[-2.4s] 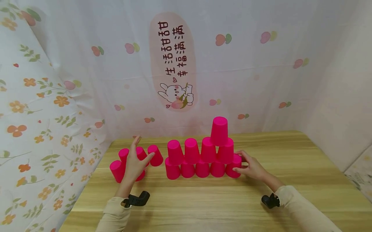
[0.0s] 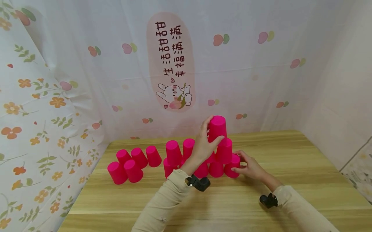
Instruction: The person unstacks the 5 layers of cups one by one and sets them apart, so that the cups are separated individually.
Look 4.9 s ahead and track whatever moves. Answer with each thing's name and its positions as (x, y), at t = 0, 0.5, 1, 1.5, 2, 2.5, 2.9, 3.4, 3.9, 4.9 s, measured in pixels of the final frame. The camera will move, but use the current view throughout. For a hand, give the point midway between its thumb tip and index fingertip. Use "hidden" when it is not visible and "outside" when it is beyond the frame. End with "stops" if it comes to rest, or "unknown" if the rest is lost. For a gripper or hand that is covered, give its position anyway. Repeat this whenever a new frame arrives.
pink plastic cup: (217, 130) (193, 130) (158, 141) (147, 160) (150, 168) stops
left hand: (221, 127) (195, 126) (159, 139) (148, 157) (150, 166) (150, 166) (150, 165) (149, 152) (168, 146) (174, 150)

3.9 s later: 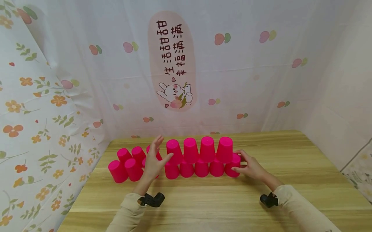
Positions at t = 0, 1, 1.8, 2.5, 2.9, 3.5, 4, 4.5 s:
pink plastic cup: (174, 151) (173, 152) (133, 158) (104, 183) (105, 188) stops
left hand: (168, 145) (174, 149) (133, 156) (101, 179) (101, 185) (104, 187) (106, 186) (102, 175)

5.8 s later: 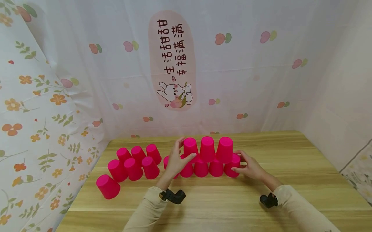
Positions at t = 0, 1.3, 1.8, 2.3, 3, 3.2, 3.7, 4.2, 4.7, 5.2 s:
pink plastic cup: (191, 150) (181, 149) (151, 158) (127, 174) (127, 184) stops
left hand: (191, 146) (181, 146) (151, 158) (125, 172) (124, 182) (125, 181) (120, 173) (137, 158) (182, 150) (207, 142)

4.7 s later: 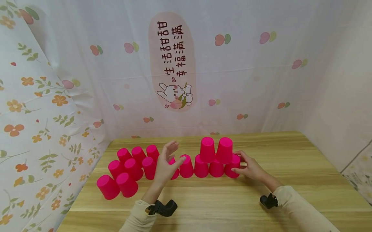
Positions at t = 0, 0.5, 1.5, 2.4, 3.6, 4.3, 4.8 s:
pink plastic cup: (208, 150) (208, 150) (207, 149) (177, 153) (145, 181) stops
left hand: (181, 150) (206, 143) (211, 146) (180, 151) (146, 178) (145, 175) (151, 160)

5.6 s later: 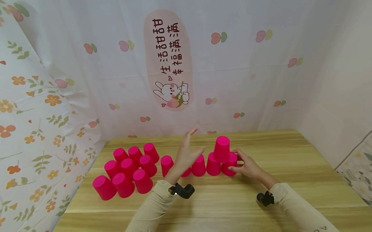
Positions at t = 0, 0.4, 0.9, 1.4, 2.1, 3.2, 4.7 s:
pink plastic cup: (221, 149) (221, 149) (222, 148) (218, 147) (176, 134) (166, 149) (165, 151)
left hand: (204, 138) (226, 141) (228, 143) (223, 141) (179, 129) (168, 146) (170, 149)

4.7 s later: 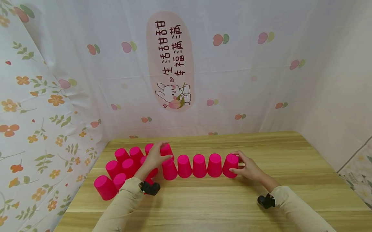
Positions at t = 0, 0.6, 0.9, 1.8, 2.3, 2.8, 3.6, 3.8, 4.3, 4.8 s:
pink plastic cup: (184, 166) (184, 166) (184, 166) (184, 166) (184, 166) (184, 167) (166, 179) (162, 182) stops
left hand: (171, 150) (171, 163) (168, 163) (175, 150) (189, 158) (188, 161) (170, 173) (166, 176) (162, 176) (163, 170)

